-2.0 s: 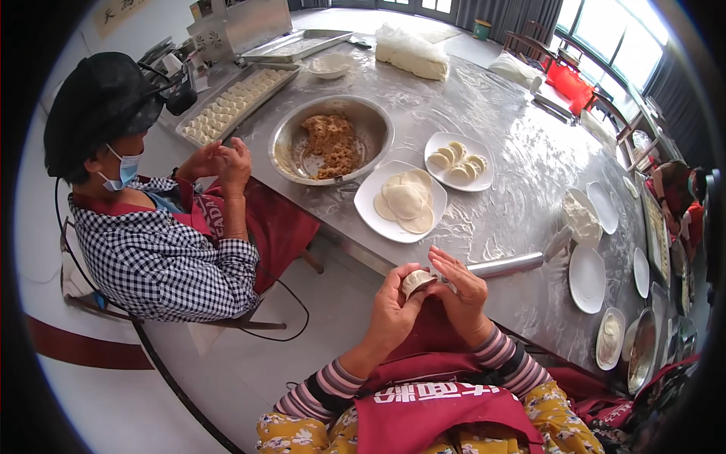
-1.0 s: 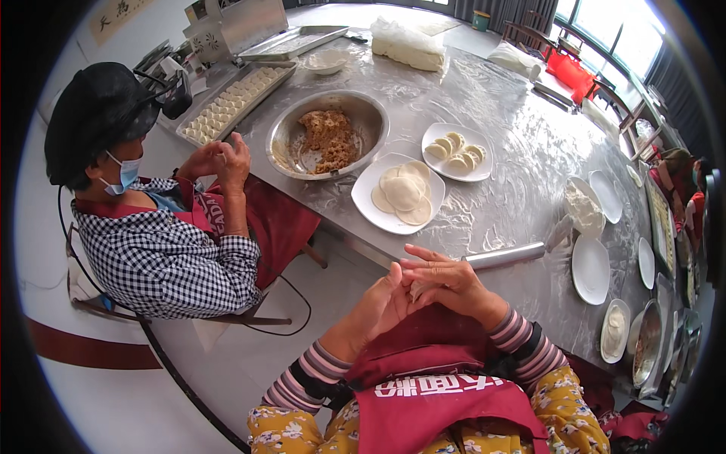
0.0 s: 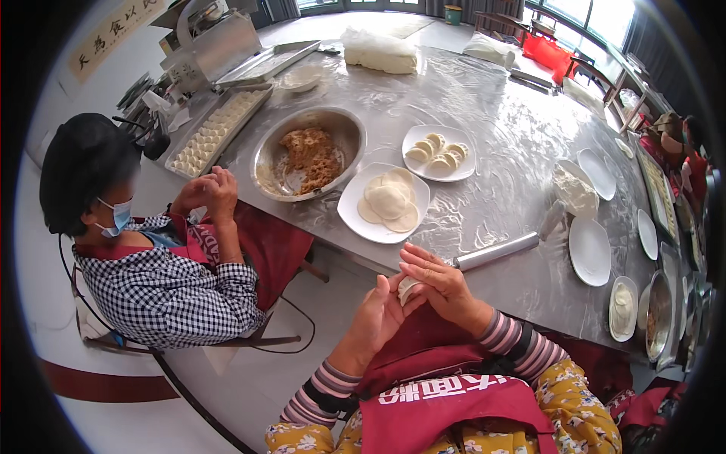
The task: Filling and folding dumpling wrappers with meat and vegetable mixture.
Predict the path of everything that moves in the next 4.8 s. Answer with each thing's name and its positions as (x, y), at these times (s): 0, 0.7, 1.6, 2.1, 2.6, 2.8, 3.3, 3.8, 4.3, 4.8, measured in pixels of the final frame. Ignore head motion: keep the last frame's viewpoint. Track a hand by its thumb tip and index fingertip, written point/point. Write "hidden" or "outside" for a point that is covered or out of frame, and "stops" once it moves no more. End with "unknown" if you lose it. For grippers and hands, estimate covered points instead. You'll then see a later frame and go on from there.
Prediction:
pleated white dumpling: (407, 288) (399, 283) (461, 139) stops
round dumpling wrapper: (387, 200) (387, 200) (387, 200) (387, 200) (387, 200) (379, 205) (357, 232) (296, 235) (283, 222) (279, 221)
flat metal filling spatula: (327, 193) (327, 193) (327, 193) (327, 193) (327, 193) (327, 193) (327, 193) (323, 188) (305, 184) (307, 166)
left hand: (375, 272)/(416, 268) (368, 267)/(406, 260) (356, 278)/(382, 278) (365, 274)/(385, 272) (374, 268)/(380, 261) (372, 256)/(377, 251) (368, 236)/(376, 232) (309, 244)/(307, 239) (285, 226)/(285, 220) (281, 227)/(283, 221)
right hand: (415, 290)/(405, 262) (409, 290)/(396, 261) (459, 140)/(461, 132) (456, 144)/(451, 138) (384, 200)/(379, 195) (385, 198)/(383, 194) (374, 242)/(364, 230) (318, 181)/(318, 180) (308, 177)/(307, 176) (305, 157)/(303, 155)

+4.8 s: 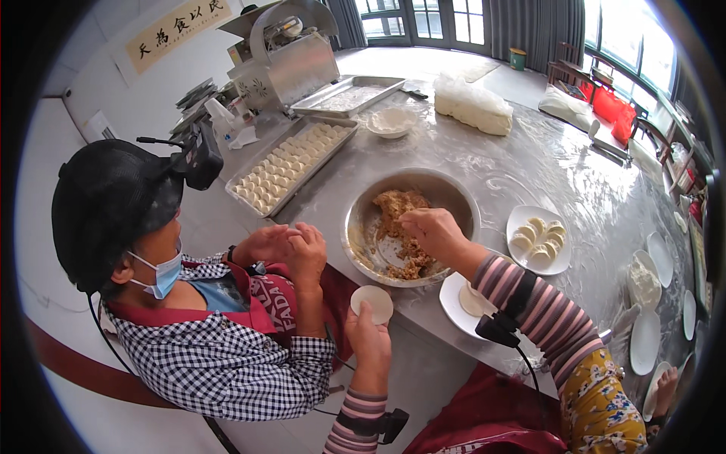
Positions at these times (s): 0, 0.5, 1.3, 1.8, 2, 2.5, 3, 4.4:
round dumpling wrapper: (371, 304) (370, 308) (386, 272) (400, 271) (403, 273) (401, 280) (406, 283) (406, 294)
flat metal filling spatula: (405, 238) (391, 251) (413, 260) (417, 285) (416, 288) (445, 254) (453, 238) (444, 307)
left hand: (364, 302)/(365, 293) (363, 306)/(364, 295) (352, 265)/(378, 250) (361, 267)/(390, 250) (362, 268)/(393, 252) (362, 271)/(394, 258) (366, 272)/(401, 261) (357, 283)/(401, 271)
right hand: (405, 228)/(402, 224) (400, 234)/(401, 238) (449, 272)/(438, 260) (455, 324)/(446, 316) (456, 319)/(446, 312) (472, 245)/(460, 243) (488, 218)/(480, 222) (477, 319)/(472, 313)

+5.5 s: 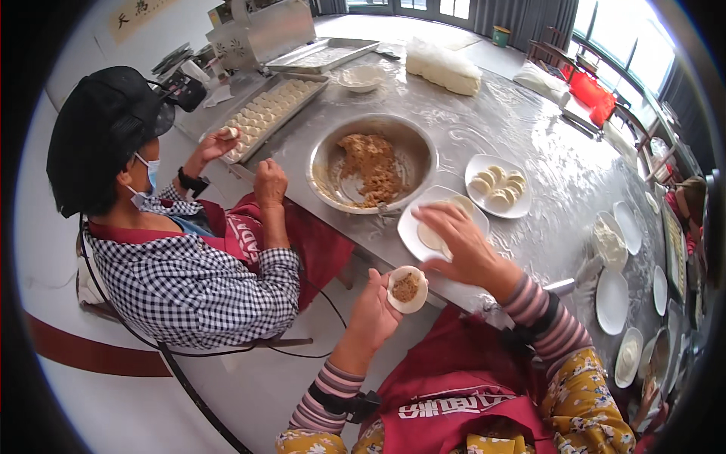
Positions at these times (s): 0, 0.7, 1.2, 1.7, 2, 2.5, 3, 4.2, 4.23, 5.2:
round dumpling wrapper: (407, 289) (471, 361) (480, 378) (479, 384) (482, 388) (483, 389) (482, 371) (489, 374) (489, 374) (489, 368)
left hand: (372, 268)/(413, 270) (478, 367)/(477, 339) (487, 382)/(488, 362) (486, 386)/(488, 371) (487, 391)/(489, 375) (487, 390)/(493, 377) (486, 373)/(487, 354) (493, 375)/(497, 360) (495, 375)/(495, 357) (486, 371)/(491, 345)
right hand: (428, 270)/(418, 218) (484, 362)/(499, 347) (486, 380)/(494, 372) (492, 384)/(494, 379) (497, 388)/(500, 384) (496, 387)/(501, 383) (497, 373)/(504, 365) (496, 378)/(505, 376) (495, 379)/(505, 377) (496, 373)/(508, 366)

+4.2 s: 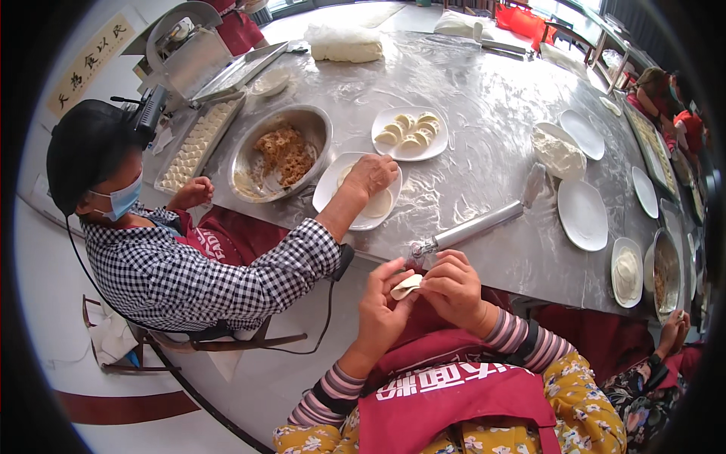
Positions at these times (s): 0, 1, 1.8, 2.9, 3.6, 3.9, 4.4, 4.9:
round dumpling wrapper: (406, 286) (407, 281) (405, 272) (398, 266) (394, 256) (397, 251) stops
left hand: (416, 288)/(406, 267) (411, 288)/(405, 258) (414, 288)/(397, 253) (410, 273)/(410, 250) (414, 258)/(410, 233) (414, 251)/(406, 229) (413, 251)/(406, 229) (385, 253)/(402, 237)
right hand: (419, 292)/(425, 286) (416, 284)/(422, 272) (412, 279)/(412, 271) (393, 278)/(383, 264) (396, 259)/(386, 233) (398, 255)/(394, 223) (403, 247)/(404, 222) (402, 251)/(402, 227)

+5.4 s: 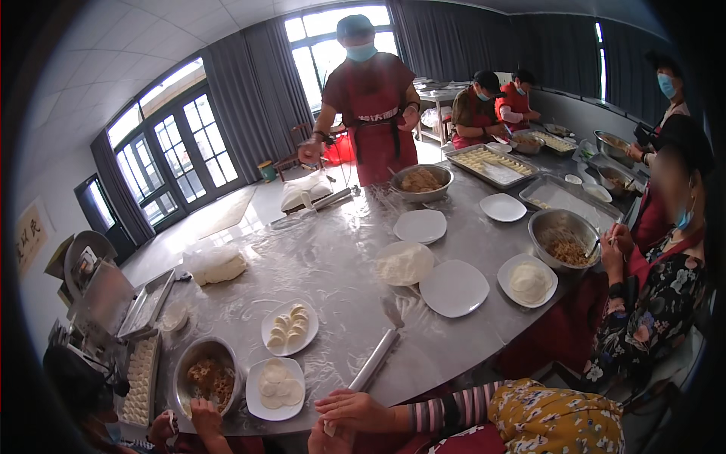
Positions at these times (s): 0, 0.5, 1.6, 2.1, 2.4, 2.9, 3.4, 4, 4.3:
left hand: (313, 431)/(326, 416) (312, 437)/(326, 421) (316, 439)/(333, 427) (307, 448)/(331, 438) (308, 441)/(332, 429) (310, 429)/(335, 418) (307, 437)/(334, 426) (308, 439)/(337, 422) (318, 430)/(344, 414)
right hand: (333, 423)/(321, 413) (336, 429)/(328, 426) (341, 436)/(334, 436) (340, 449)/(329, 448) (336, 445)/(326, 443) (338, 444)/(328, 438) outside/(335, 449) (351, 452)/(346, 449) (351, 438)/(345, 437)

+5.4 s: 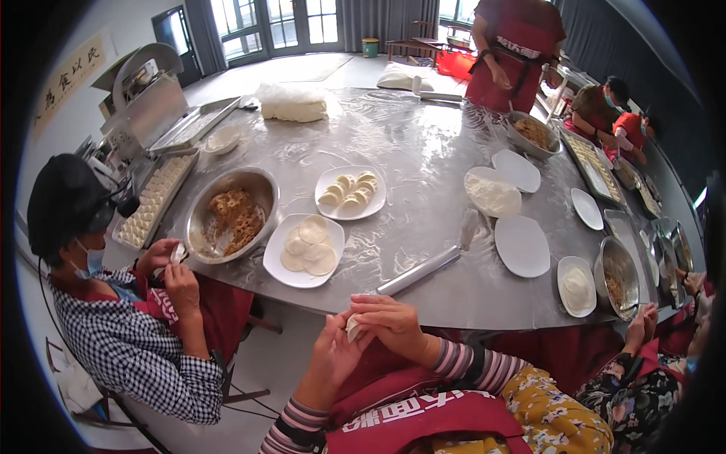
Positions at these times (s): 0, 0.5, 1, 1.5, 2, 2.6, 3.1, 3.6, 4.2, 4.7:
round dumpling wrapper: (354, 327) (355, 317) (349, 324) (342, 331) (335, 339) (356, 234) (346, 164) (335, 181) (341, 175) (287, 177)
left hand: (326, 313)/(360, 305) (320, 309)/(354, 303) (319, 316)/(356, 312) (322, 320)/(356, 316) (303, 317)/(344, 310) (305, 320)/(343, 317) (306, 334)/(329, 331) (308, 337)/(327, 331) (310, 339)/(328, 333) (313, 348)/(331, 338)
right hand: (363, 325)/(359, 316) (362, 319)/(358, 303) (356, 341)/(350, 335) (355, 352)/(352, 347) (346, 344)/(329, 329) (365, 242)/(356, 230) (347, 169)/(345, 162) (330, 182)/(335, 178) (342, 178)/(342, 173) (365, 221)/(349, 195)

